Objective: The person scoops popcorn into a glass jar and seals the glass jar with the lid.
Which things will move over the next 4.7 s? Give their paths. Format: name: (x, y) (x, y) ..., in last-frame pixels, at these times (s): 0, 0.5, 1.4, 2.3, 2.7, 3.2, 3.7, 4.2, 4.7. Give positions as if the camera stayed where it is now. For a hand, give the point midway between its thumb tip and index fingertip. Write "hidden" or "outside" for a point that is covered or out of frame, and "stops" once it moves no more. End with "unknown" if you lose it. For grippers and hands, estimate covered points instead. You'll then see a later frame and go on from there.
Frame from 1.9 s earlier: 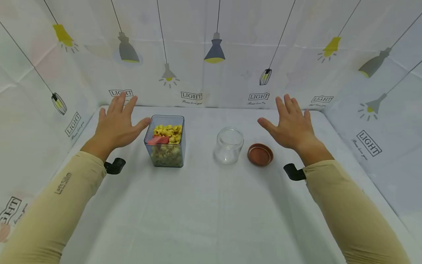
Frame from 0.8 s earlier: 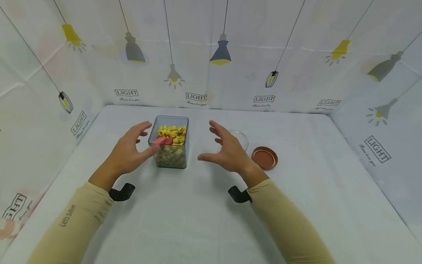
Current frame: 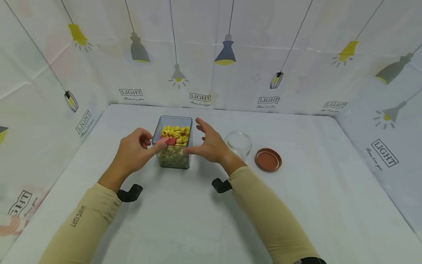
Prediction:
pink plastic scoop: (167, 142) (167, 141) (165, 138) (163, 133) stops
left hand: (164, 143) (166, 146) (161, 137) (159, 126) (165, 128) (165, 128) (163, 129) stops

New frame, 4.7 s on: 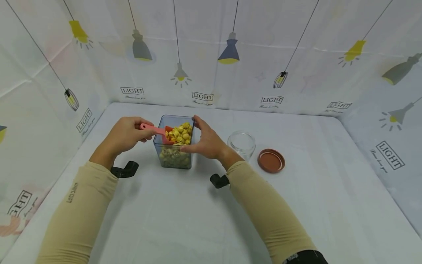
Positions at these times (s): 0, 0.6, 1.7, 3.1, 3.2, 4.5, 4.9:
pink plastic scoop: (162, 133) (160, 132) (162, 132) (158, 130) (158, 130) (152, 126) (153, 125)
left hand: (164, 131) (158, 131) (157, 131) (150, 128) (150, 128) (143, 125) (143, 125)

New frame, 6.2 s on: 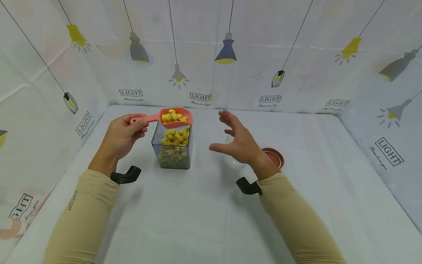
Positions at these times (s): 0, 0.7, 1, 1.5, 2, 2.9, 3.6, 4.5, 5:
pink plastic scoop: (166, 118) (187, 118) (195, 118) (207, 120) (215, 124) (220, 128) (224, 128) (224, 124) (204, 113)
left hand: (154, 119) (175, 117) (183, 117) (195, 118) (203, 121) (211, 124) (217, 122) (216, 119) (192, 110)
right hand: (220, 129) (251, 131) (253, 134) (249, 138) (247, 141) stops

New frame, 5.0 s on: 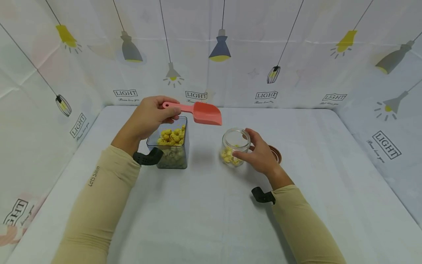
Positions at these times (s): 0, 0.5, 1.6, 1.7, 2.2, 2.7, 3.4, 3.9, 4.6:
pink plastic scoop: (198, 111) (162, 117) (155, 127) (155, 126) (158, 128) (158, 129) (156, 133) (157, 133) (164, 134)
left hand: (186, 109) (151, 114) (149, 122) (150, 121) (153, 122) (157, 123) (152, 126) (152, 127) (158, 128)

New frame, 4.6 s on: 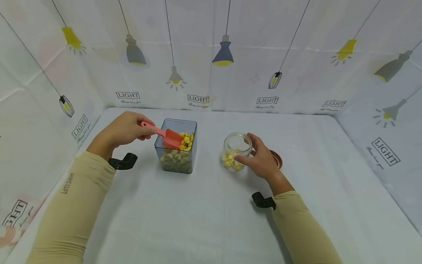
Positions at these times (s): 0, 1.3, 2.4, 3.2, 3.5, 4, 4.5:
pink plastic scoop: (167, 136) (170, 136) (178, 136) (179, 133) (180, 132) (178, 132) (175, 130)
left hand: (161, 131) (164, 132) (172, 132) (171, 132) (172, 130) (170, 130) (166, 129)

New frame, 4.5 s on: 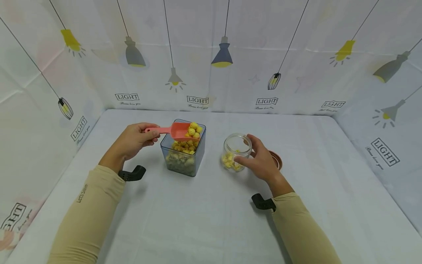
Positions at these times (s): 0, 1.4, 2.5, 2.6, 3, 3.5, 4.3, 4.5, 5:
pink plastic scoop: (175, 131) (182, 124) (209, 124) (209, 124) (214, 126) (219, 129) (223, 132) (224, 133) (221, 131)
left hand: (165, 131) (171, 124) (197, 122) (198, 122) (203, 123) (209, 125) (217, 127) (220, 126) (218, 123)

